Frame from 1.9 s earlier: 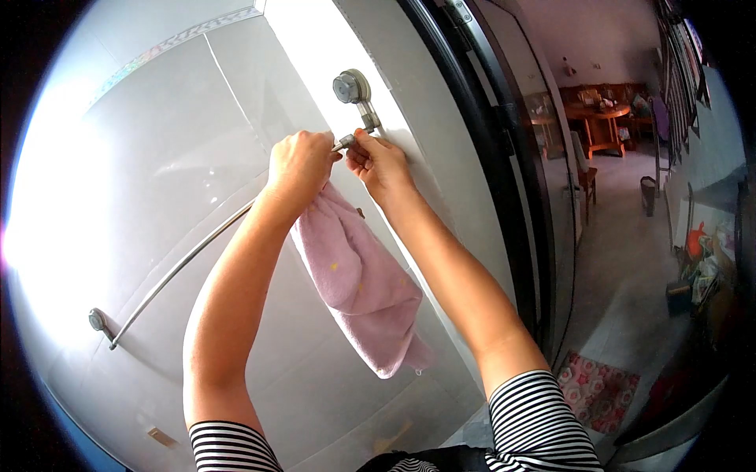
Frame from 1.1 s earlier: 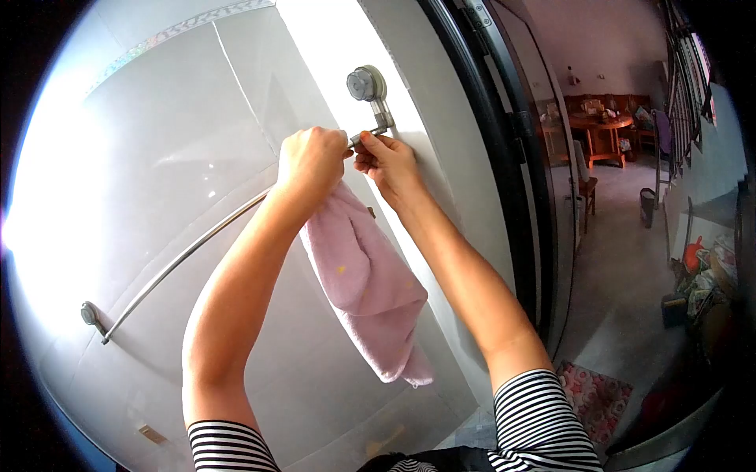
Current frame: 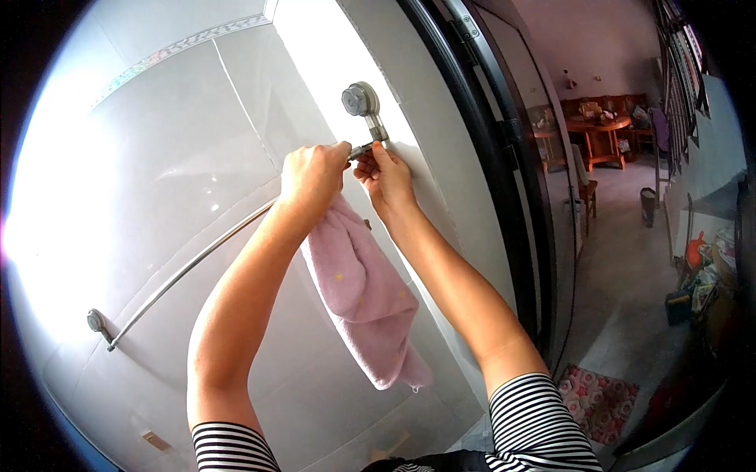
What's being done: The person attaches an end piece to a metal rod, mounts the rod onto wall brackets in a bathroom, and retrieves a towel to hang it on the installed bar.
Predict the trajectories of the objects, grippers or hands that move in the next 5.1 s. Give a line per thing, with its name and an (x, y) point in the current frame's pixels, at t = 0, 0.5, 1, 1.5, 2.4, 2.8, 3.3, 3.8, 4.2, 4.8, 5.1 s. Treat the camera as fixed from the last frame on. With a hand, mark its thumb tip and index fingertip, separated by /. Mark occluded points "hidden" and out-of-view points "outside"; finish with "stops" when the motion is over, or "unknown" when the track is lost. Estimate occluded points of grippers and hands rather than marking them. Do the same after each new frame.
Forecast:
chrome metal towel rod: (220, 241) (216, 242) (219, 242) (210, 248) (174, 277) (140, 309) (136, 314) (137, 313) (137, 313) (128, 321) (133, 317)
pink towel: (361, 293) (362, 293) (364, 294) (359, 291) (240, 390) (165, 422) (158, 409) (158, 409) (160, 411) (152, 419) (150, 418)
left hand: (343, 163)/(335, 163) (337, 164)/(336, 164) (341, 162)/(335, 162) (336, 165)/(336, 164) (203, 300)/(196, 291) (133, 345)/(120, 336) (125, 335)/(118, 331) (122, 336)/(118, 331) (123, 336)/(117, 329) (116, 347)/(102, 340) (114, 347)/(106, 343)
right hand: (377, 143)/(368, 149) (378, 144)/(369, 150) (374, 147)/(366, 151) (373, 147)/(366, 150) (243, 232)/(251, 238) (164, 304)/(143, 295) (154, 295)/(144, 297) (156, 293)/(147, 294) (156, 295)/(146, 295) (131, 330)/(117, 324) (126, 330)/(121, 328)

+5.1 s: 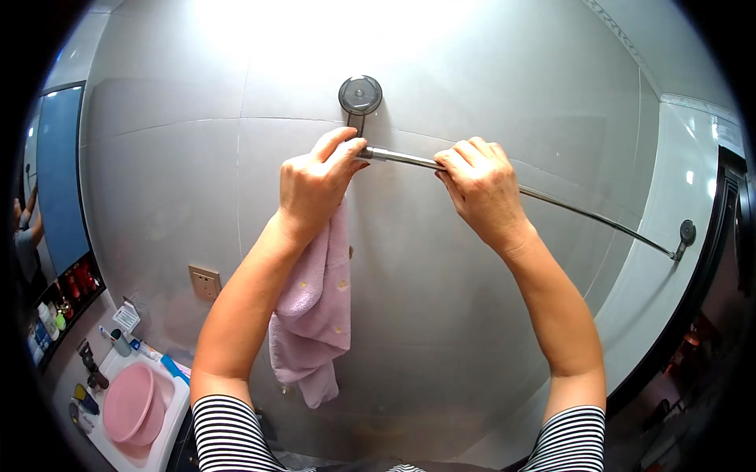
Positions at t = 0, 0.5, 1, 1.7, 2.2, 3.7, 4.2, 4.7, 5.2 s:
chrome metal towel rod: (534, 195) (522, 191) (520, 190) (581, 211) (585, 214) (612, 225) (614, 226) (566, 204) (562, 202)
pink towel: (312, 307) (305, 300) (300, 300) (376, 334) (375, 330) (383, 337) (380, 340) (397, 326) (397, 327)
left hand: (360, 160)/(358, 141) (355, 158)/(351, 141) (347, 158)/(346, 141) (407, 167)/(416, 151) (408, 164)/(413, 152) (408, 163)/(412, 152) (409, 164)/(416, 153) (432, 167)/(436, 152) (440, 168)/(440, 158)
right hand: (441, 173)/(447, 165) (384, 171)/(394, 149) (419, 170)/(424, 155) (459, 175)/(461, 177) (496, 184)/(495, 179) (673, 253)/(668, 248) (676, 258)/(671, 249) (672, 250)/(666, 243) (669, 246)/(661, 240)

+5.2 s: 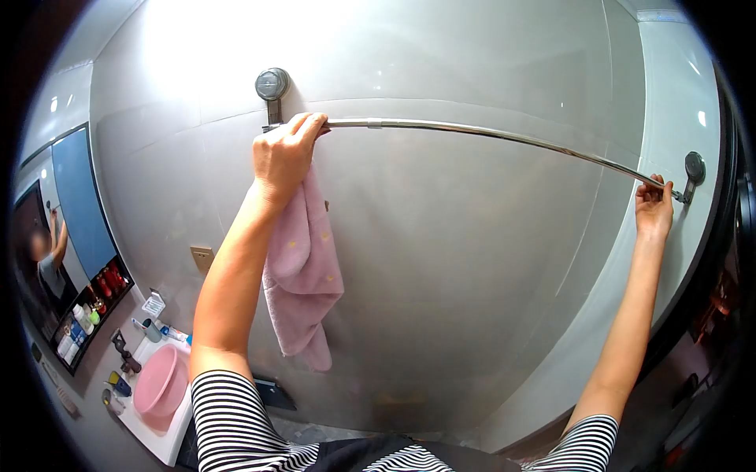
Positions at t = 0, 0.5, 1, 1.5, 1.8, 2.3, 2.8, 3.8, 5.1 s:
chrome metal towel rod: (487, 132) (485, 131) (470, 131) (472, 131) (470, 132) (464, 130) (473, 131) (513, 138) (465, 131)
pink towel: (304, 269) (298, 268) (301, 279) (298, 280) (306, 280) (325, 275) (342, 275) (362, 281) (338, 273)
left hand: (325, 127)/(321, 119) (315, 128)/(315, 118) (325, 132)/(324, 120) (324, 133)/(325, 122) (344, 134)/(342, 112) (363, 131)/(362, 114) (384, 131)/(383, 116) (389, 129)/(390, 110) (369, 129)/(362, 122)
right hand: (668, 182)/(658, 176) (670, 183)/(661, 176) (660, 176)/(643, 167) (663, 179)/(648, 172) (646, 170)/(621, 163) (594, 145)/(579, 147) (596, 145)/(576, 146) (530, 170)/(529, 175) (404, 132)/(412, 127)

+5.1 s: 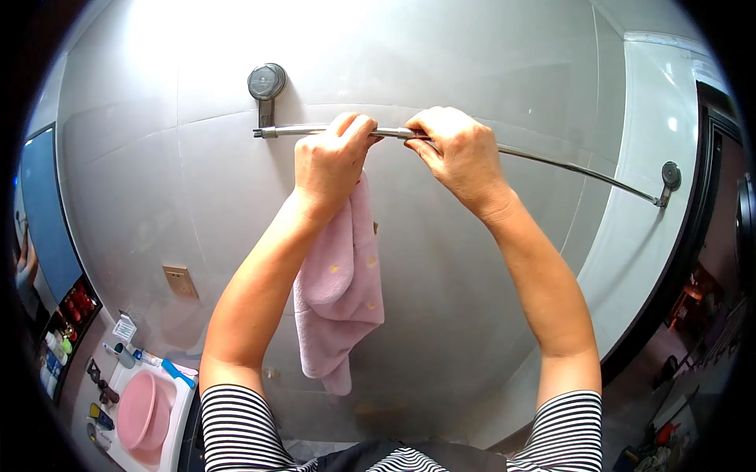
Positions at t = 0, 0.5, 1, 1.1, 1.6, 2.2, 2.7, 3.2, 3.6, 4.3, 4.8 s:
pink towel: (340, 288) (341, 288) (340, 289) (343, 288) (342, 287) (343, 288) (343, 290) (342, 290) (346, 293) (365, 285) (356, 289)
left hand: (372, 136)/(366, 128) (371, 134)/(367, 128) (371, 135)/(367, 128) (371, 135)/(367, 128) (372, 134)/(367, 128) (370, 135)/(366, 128) (369, 135)/(365, 128) (370, 134)/(364, 129) (391, 141)/(387, 118) (407, 139)/(404, 130) (377, 140)/(389, 118)
right hand: (412, 140)/(420, 136) (407, 139)/(414, 129) (408, 140)/(414, 127) (407, 141)/(415, 129) (409, 139)/(419, 128) (408, 138)/(423, 134) (410, 143)/(421, 130) (410, 141)/(421, 133) (440, 147)/(450, 131) (443, 145)/(454, 140) (489, 162)/(498, 133)

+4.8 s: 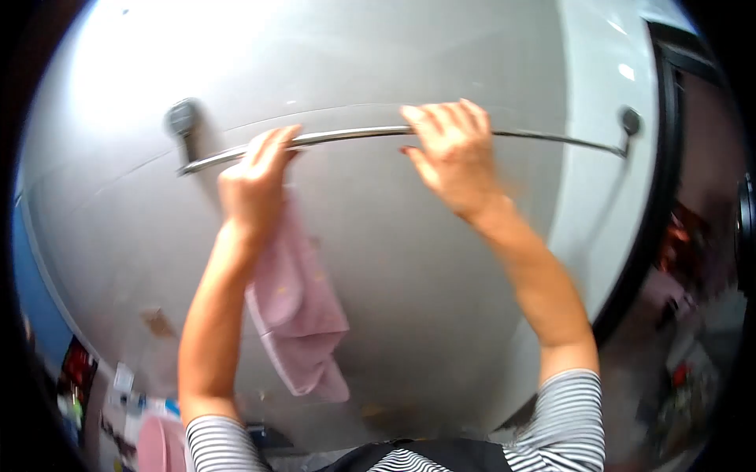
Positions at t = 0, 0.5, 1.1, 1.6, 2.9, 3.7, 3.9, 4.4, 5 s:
chrome metal towel rod: (396, 130) (439, 128) (450, 128) (434, 127) (458, 134) (433, 131) (435, 129) (426, 128) (482, 128)
pink towel: (295, 307) (314, 307) (317, 306) (305, 301) (257, 333) (277, 330) (284, 335) (302, 346) (378, 401)
left hand: (289, 152)/(293, 127) (282, 145)/(287, 129) (278, 146)/(283, 131) (294, 142)/(299, 126) (199, 175)/(201, 154) (222, 176)/(231, 146) (228, 173)/(238, 140) (235, 172)/(243, 139) (309, 260)/(332, 224)
right hand: (411, 148)/(412, 115) (539, 132)/(537, 127) (582, 138)/(587, 142) (592, 137)/(595, 138) (626, 153)/(613, 151) (600, 165)/(593, 140) (595, 160)/(589, 137) (552, 153)/(541, 122) (524, 168)/(522, 134)

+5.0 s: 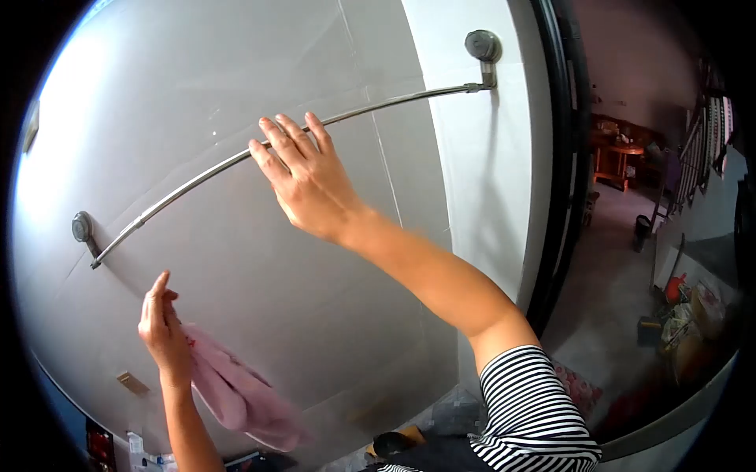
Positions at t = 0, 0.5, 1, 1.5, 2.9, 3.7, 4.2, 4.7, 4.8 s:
chrome metal towel rod: (281, 139) (206, 171) stops
pink towel: (236, 392) (281, 409) (274, 419) (250, 471) (274, 426) (180, 382) (155, 306) (184, 273) (186, 280)
left hand: (163, 300)/(164, 274) (225, 324)/(238, 317) (215, 386)/(230, 385) (181, 442)/(201, 440) (183, 394)/(191, 402) (106, 345)/(120, 350) (96, 198)/(94, 177) (98, 227)/(105, 228) (113, 253)/(129, 260)
right hand: (281, 175)/(264, 148) (305, 398)/(294, 379) (275, 414)/(275, 402) (210, 439)/(212, 434) (269, 413)/(269, 396) (197, 313)/(192, 302) (153, 159)/(149, 126) (178, 169)/(200, 167) (177, 155)/(202, 149)

